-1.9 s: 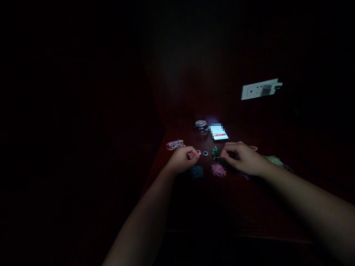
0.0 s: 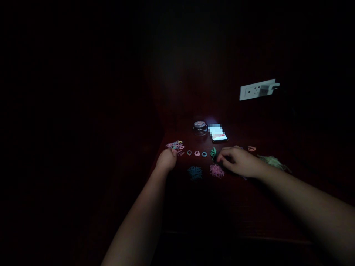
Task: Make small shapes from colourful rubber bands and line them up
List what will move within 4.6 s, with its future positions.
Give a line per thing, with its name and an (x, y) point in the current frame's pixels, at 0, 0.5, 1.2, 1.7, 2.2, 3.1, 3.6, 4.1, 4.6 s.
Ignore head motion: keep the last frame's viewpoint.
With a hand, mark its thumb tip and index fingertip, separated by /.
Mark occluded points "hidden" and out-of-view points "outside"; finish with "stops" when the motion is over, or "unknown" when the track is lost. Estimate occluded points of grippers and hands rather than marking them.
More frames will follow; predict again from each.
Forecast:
small blue rubber band: (174, 150) (208, 159) (210, 159) (210, 158) (210, 159) stops
left hand: (177, 151)/(177, 154) (206, 159)/(206, 160) (207, 158)/(206, 160) (206, 158)/(205, 160) (206, 158)/(204, 160) (207, 162)/(207, 160) (205, 162)/(206, 161) stops
right hand: (222, 160)/(218, 164) (212, 163)/(212, 162) (214, 158)/(215, 162) (216, 156)/(216, 161) (215, 160)/(215, 162) (217, 160)/(219, 163) stops

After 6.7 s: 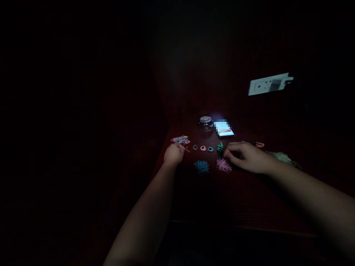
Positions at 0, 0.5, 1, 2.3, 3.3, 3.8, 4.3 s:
rubber band chain: (225, 156) (221, 154) stops
small purple rubber band: (186, 149) (207, 149) (215, 152) stops
left hand: (183, 149)/(183, 151) (204, 147)/(204, 150) (213, 151)/(212, 153) (217, 158)/(216, 157) (217, 157)/(214, 160) (214, 155)/(214, 156) (214, 157)/(214, 154)
right hand: (228, 157)/(225, 159) (223, 155)/(221, 154) (219, 153)/(218, 155) (220, 154)/(220, 157) stops

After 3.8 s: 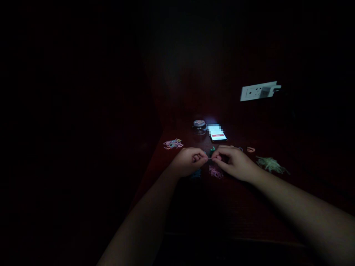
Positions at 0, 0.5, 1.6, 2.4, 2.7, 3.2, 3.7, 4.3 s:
rubber band chain: (212, 159) (212, 159) (212, 163) (212, 163) (212, 164) (215, 165) (217, 165) (215, 160)
small pink rubber band: hidden hidden hidden hidden hidden hidden (180, 155) (193, 152)
left hand: (207, 161)/(207, 161) (207, 163)/(207, 160) (209, 166)/(206, 162) (207, 162)/(207, 161) (212, 168)/(210, 163) (205, 164)/(204, 164) (176, 154)/(177, 149) (189, 151)/(190, 154)
right hand: (214, 160)/(214, 162) (213, 160)/(213, 163) (214, 162)/(217, 165) (215, 163)/(219, 167) (215, 163)/(220, 167) (217, 165)/(219, 169) (220, 165)/(217, 167) (218, 161)/(215, 163)

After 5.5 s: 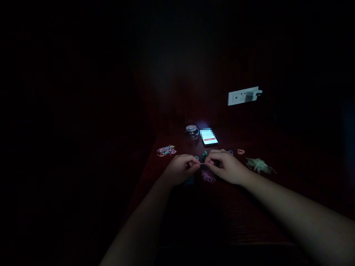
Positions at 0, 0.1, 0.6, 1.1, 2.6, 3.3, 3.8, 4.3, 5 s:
rubber band chain: (205, 163) (204, 165) (205, 165) (205, 163) (209, 166) (210, 159) stops
left hand: (199, 166)/(200, 167) (200, 166)/(200, 167) (200, 166)/(201, 166) (201, 168)/(201, 168) (194, 163)/(194, 163) (173, 160)/(175, 155) (172, 159)/(171, 155) (171, 159)/(170, 156) (168, 156)/(169, 154)
right hand: (206, 164)/(207, 168) (206, 166)/(207, 167) (206, 165)/(208, 168) (208, 162)/(209, 166) (211, 167)/(209, 169) (213, 159)/(210, 162) stops

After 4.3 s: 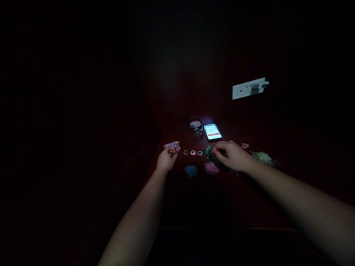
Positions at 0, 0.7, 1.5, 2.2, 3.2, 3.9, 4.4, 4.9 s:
rubber band chain: (212, 153) (213, 153) (211, 153) (211, 153) (212, 154) (203, 155) stops
small pale rubber band: hidden hidden hidden hidden (175, 151) (201, 154) stops
left hand: (176, 155)/(175, 152) (174, 151)/(175, 150) (174, 155)/(174, 154) (176, 154)/(176, 154) (175, 149)/(176, 151) (200, 154)/(200, 153) stops
right hand: (215, 153)/(213, 156) (215, 153)/(213, 156) (215, 154)/(212, 157) (215, 153)/(213, 157) (215, 154)/(214, 157) (204, 157)/(203, 155) (206, 154)/(204, 155) (206, 154)/(204, 155)

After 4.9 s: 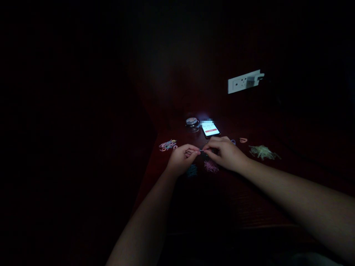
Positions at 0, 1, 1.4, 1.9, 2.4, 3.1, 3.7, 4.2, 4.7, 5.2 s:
left hand: (200, 152)/(199, 150) (201, 154)/(201, 153) (200, 154)/(199, 154) (198, 152)/(197, 154) (199, 154)/(198, 155) (200, 154)/(198, 155) (200, 155)/(199, 155) (198, 155)/(196, 156) (201, 158)/(199, 158) (181, 151)/(181, 151)
right hand: (206, 151)/(203, 152) (203, 152)/(204, 155) (204, 151)/(205, 155) (206, 150)/(205, 154) (206, 151)/(207, 154) (209, 152)/(209, 153) (209, 153)/(210, 156) (210, 153)/(212, 156) (208, 154)/(211, 157) (213, 154)/(215, 158)

